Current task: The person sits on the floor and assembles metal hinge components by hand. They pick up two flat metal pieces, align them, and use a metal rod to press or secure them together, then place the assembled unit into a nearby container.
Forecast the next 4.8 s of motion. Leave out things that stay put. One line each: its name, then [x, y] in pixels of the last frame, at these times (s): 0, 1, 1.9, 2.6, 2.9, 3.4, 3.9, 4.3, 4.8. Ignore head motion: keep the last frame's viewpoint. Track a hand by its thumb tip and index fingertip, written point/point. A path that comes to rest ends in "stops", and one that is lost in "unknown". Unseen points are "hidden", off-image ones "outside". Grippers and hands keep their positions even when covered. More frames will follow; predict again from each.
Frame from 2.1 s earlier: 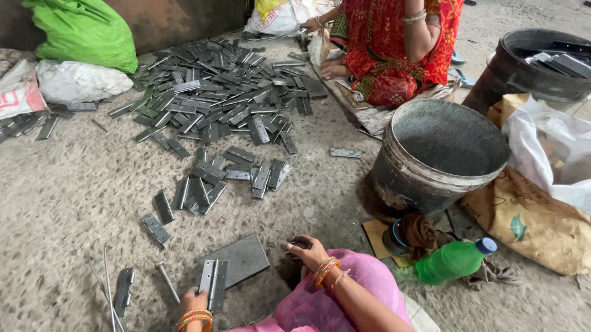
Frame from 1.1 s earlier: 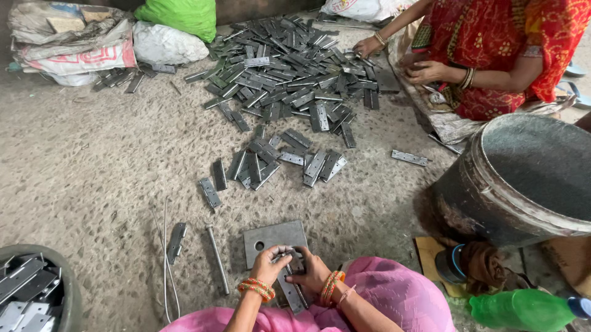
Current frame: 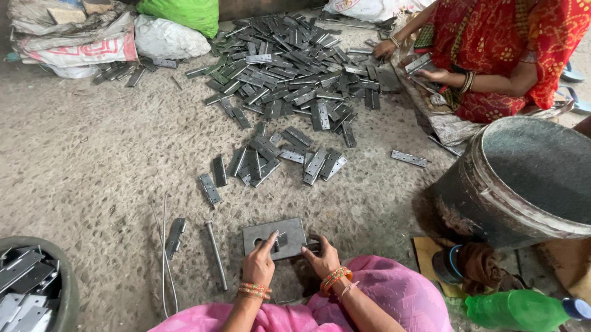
open steel hinge: [279, 241] [397, 185] hidden hidden hidden hidden hidden hidden hidden
steel hinge: [254, 164] [254, 164] [254, 164] [254, 164] [253, 177] [232, 175] [282, 225] [307, 217] [304, 219]
left hand: [267, 251]/[276, 229] [263, 243]/[268, 243] [267, 238]/[270, 241] [254, 174]/[247, 169] [256, 192]/[250, 188] [236, 195]/[231, 191] [280, 239]/[275, 226] [301, 238]/[294, 233] [293, 237]/[295, 235]
right hand: [304, 249]/[312, 237] [413, 195]/[397, 199] [337, 213]/[336, 209] [314, 211]/[314, 207] [309, 214]/[309, 211] [302, 221]/[303, 218] [297, 231]/[302, 226] [298, 227]/[302, 226] [304, 232]/[303, 228]

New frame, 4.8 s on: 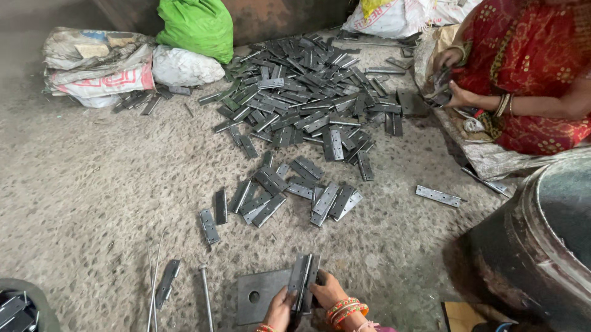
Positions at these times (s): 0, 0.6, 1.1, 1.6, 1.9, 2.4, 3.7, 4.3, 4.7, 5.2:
steel hinge: [304, 281] [293, 287] [300, 282] [300, 282] [300, 282] [300, 282] [300, 282] [300, 282] [300, 282] hidden
steel hinge: [324, 203] [324, 203] [324, 203] [314, 210] [276, 250] [233, 244] [304, 281] [296, 289] [280, 283] [294, 292]
left hand: [298, 289]/[300, 285] [286, 303]/[275, 290] [322, 221]/[315, 210] [299, 215]/[291, 209] [269, 258]/[266, 255] [237, 264]/[226, 253] [295, 294]/[291, 287] [292, 295]/[299, 287] [277, 291]/[271, 287] [280, 266]/[273, 260]
right hand: [310, 285]/[309, 278] [304, 297]/[310, 279] [321, 273]/[328, 255] [317, 269]/[326, 252] [313, 273]/[321, 254] [310, 275]/[315, 258] [304, 282]/[309, 266] [301, 280]/[298, 276] [304, 291]/[317, 274] [303, 303]/[311, 281]

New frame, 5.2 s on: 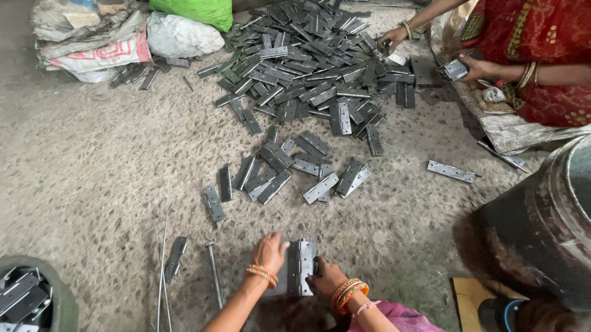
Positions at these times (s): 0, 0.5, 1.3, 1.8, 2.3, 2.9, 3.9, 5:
steel hinge: [274, 186] [274, 186] [259, 198] [265, 257] [305, 257] [292, 265] [302, 267] [302, 267]
steel hinge: [214, 204] [214, 204] [214, 204] [214, 204] [214, 204] [214, 204] [214, 204] [228, 239]
left hand: [286, 243]/[280, 237] [273, 196]/[269, 188] [258, 211]/[260, 207] [259, 277]/[253, 267] [302, 272]/[291, 266] [288, 268]/[285, 263] [235, 219]/[224, 213] [229, 236]/[231, 243]
right hand: [310, 278]/[318, 256] [308, 268]/[314, 249] [306, 274]/[311, 254] [303, 277]/[308, 259] [304, 254]/[311, 246] [314, 259]/[322, 243] [316, 267]/[318, 247] [313, 266]/[317, 247]

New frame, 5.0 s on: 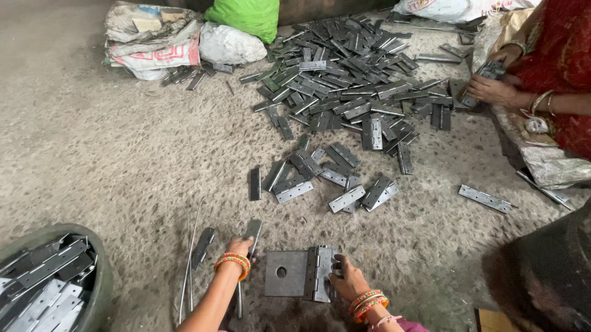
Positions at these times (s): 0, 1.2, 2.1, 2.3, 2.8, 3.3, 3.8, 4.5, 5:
steel hinge: [252, 236] [320, 268] [317, 272] [317, 272] [317, 272] [317, 272] hidden hidden hidden
steel hinge: [295, 192] [295, 192] [295, 192] [295, 192] [296, 192] [290, 225] [319, 267] hidden hidden
left hand: [254, 233]/[254, 240] [303, 273]/[313, 272] [295, 223]/[286, 208] [291, 194]/[288, 184] [285, 192]/[287, 191] [283, 234]/[283, 225] [317, 272]/[309, 268] [322, 273]/[299, 258] [328, 280]/[312, 262]
right hand: [331, 274]/[337, 257] [328, 264]/[331, 257] [326, 284]/[333, 265] [328, 279]/[332, 262] [329, 277]/[333, 262] [326, 277]/[333, 261] [326, 277]/[332, 257] [330, 270]/[332, 266] [330, 266]/[342, 274]

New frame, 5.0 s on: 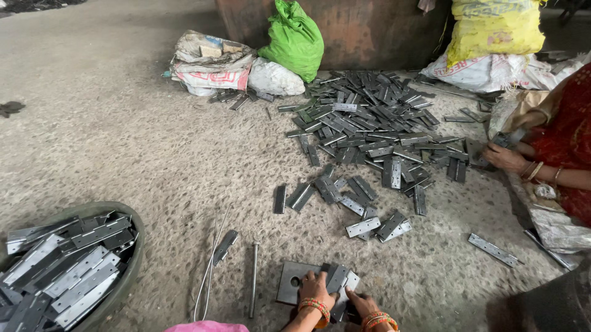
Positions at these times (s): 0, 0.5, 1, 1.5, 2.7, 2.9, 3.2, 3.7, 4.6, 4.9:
long steel bolt rod: [254, 279] [254, 279] [254, 279] [254, 279] [254, 279] [254, 279] [254, 279] [253, 264] [259, 241] [268, 230]
bundle of steel hinges: [338, 289] [358, 304] [326, 282] [316, 285] [323, 279] stops
left hand: [337, 296]/[324, 277] [356, 313]/[338, 293] [322, 298]/[307, 275] [303, 268]/[313, 271] [321, 281]/[316, 267] [309, 285]/[304, 266] [274, 255]/[272, 243] [254, 288]/[252, 285] [254, 249]/[257, 258] [259, 263]/[261, 252]
right hand: [340, 283]/[349, 296] [346, 294]/[367, 310] [319, 284]/[327, 282] [302, 298]/[314, 271] [307, 283]/[315, 272] stops

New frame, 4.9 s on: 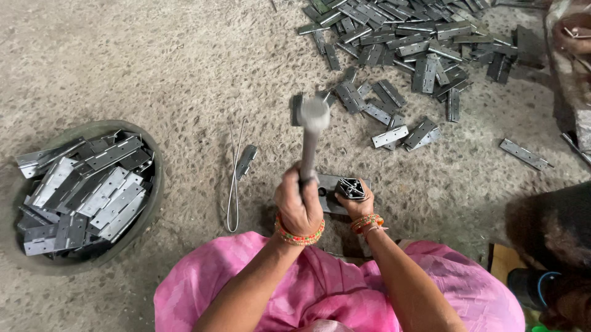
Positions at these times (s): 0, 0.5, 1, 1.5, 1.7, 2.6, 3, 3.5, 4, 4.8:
long steel bolt rod: [310, 143] [350, 167] [352, 191] [353, 193] [350, 191] [345, 172] [338, 180] [341, 190] [354, 205] [332, 170]
left hand: [308, 179]/[308, 168] [334, 195]/[328, 191] [338, 206]/[330, 205] [335, 210]/[328, 206] [336, 206]/[328, 205] [329, 200]/[326, 193] [328, 199]/[322, 195] [333, 205]/[325, 205] [344, 220]/[335, 219] [326, 195]/[322, 190]

